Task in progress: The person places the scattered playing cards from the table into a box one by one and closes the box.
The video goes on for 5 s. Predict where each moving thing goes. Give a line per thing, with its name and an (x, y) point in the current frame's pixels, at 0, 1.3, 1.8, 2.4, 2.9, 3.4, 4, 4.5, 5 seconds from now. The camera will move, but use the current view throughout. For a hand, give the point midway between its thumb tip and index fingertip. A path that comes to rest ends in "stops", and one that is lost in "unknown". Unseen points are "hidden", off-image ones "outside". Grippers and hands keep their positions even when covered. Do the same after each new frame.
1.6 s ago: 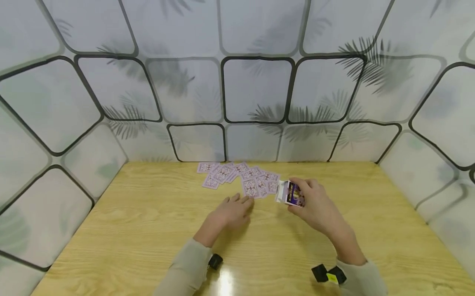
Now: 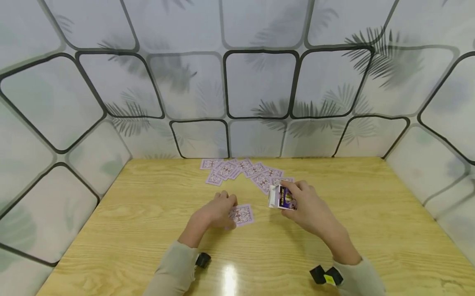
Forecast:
purple-backed playing card: (241, 215) (252, 190) (259, 183) (261, 192) (260, 192) (263, 195) (267, 199) stops
left hand: (234, 216) (242, 182) (249, 185) (252, 187) (249, 185) (252, 186) (257, 189) (260, 192) (266, 195)
right hand: (282, 197) (281, 196) (280, 196) (279, 196) (280, 196) (278, 198) (276, 199) (274, 200) (271, 202)

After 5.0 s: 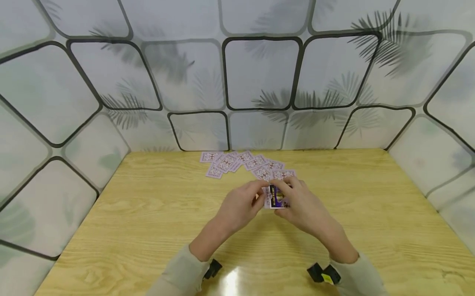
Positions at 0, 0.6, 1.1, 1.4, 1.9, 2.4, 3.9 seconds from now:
purple playing card box: (279, 197) (276, 199) (281, 195) (289, 189) (286, 189) (280, 188) (271, 183)
purple-backed playing card: (225, 162) (225, 162) (225, 162) (225, 162) (225, 162) (216, 172) (231, 182)
purple-backed playing card: (234, 164) (234, 164) (234, 164) (234, 164) (234, 164) (226, 175) hidden
purple-backed playing card: (212, 156) (212, 156) (212, 156) (212, 156) (212, 156) (207, 170) hidden
left hand: (267, 190) (266, 193) (266, 199) (251, 185) (217, 175) (210, 188) (222, 179)
right hand: (272, 196) (270, 199) (275, 195) (285, 189) (282, 188) (276, 188) (268, 183)

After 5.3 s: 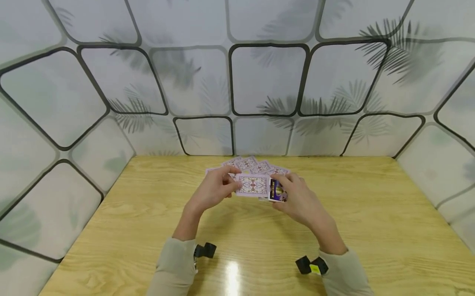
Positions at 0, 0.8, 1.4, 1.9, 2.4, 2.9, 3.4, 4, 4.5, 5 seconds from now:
purple-backed playing card: (252, 186) (253, 188) (258, 189) (260, 190) (261, 190) (263, 189) hidden hidden hidden hidden
left hand: (242, 178) (242, 178) (249, 180) (256, 181) (259, 182) (263, 184) (273, 189) (268, 187) (237, 190) (223, 207)

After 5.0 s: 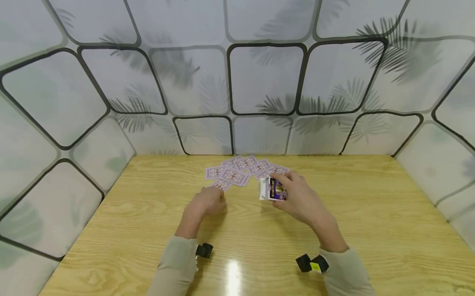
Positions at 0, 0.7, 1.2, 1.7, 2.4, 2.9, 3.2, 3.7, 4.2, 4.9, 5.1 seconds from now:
purple-backed playing card: (221, 186) (224, 198) (222, 197) (227, 197) (240, 185) (250, 186) (254, 189) (253, 190) (253, 191) (257, 189) (258, 189)
left hand: (222, 206) (217, 202) (213, 200) (220, 196) (233, 188) (244, 183) (248, 182) (247, 183) (246, 183) (244, 175) (244, 176)

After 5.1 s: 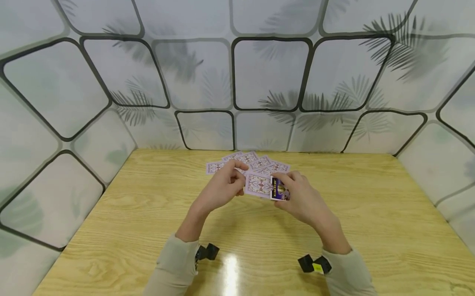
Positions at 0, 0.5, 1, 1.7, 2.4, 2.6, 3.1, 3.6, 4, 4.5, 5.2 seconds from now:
purple playing card box: (280, 188) (278, 189) (278, 190) (275, 191) (274, 190) (274, 189) (275, 189) (278, 190) (283, 187) (289, 185) (291, 183)
left hand: (246, 173) (251, 176) (254, 178) (257, 180) (262, 180) (267, 186) (269, 184) (274, 188) (262, 175) (224, 166) (223, 175)
right hand: (274, 189) (272, 190) (272, 190) (270, 191) (268, 190) (267, 190) (269, 189) (273, 190) (281, 186) (287, 182) (288, 182)

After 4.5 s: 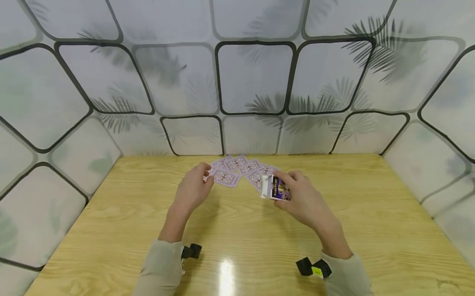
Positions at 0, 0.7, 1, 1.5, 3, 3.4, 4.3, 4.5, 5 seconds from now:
purple-backed playing card: (226, 178) (226, 178) (226, 178) (224, 180) (223, 204) (230, 194) (240, 182) (244, 191) (247, 195)
left hand: (212, 172) (212, 180) (219, 188) (224, 185) (218, 196) (221, 194) (228, 179) (234, 184) (238, 187)
right hand: (275, 186) (276, 185) (278, 185) (273, 190) (268, 196) stops

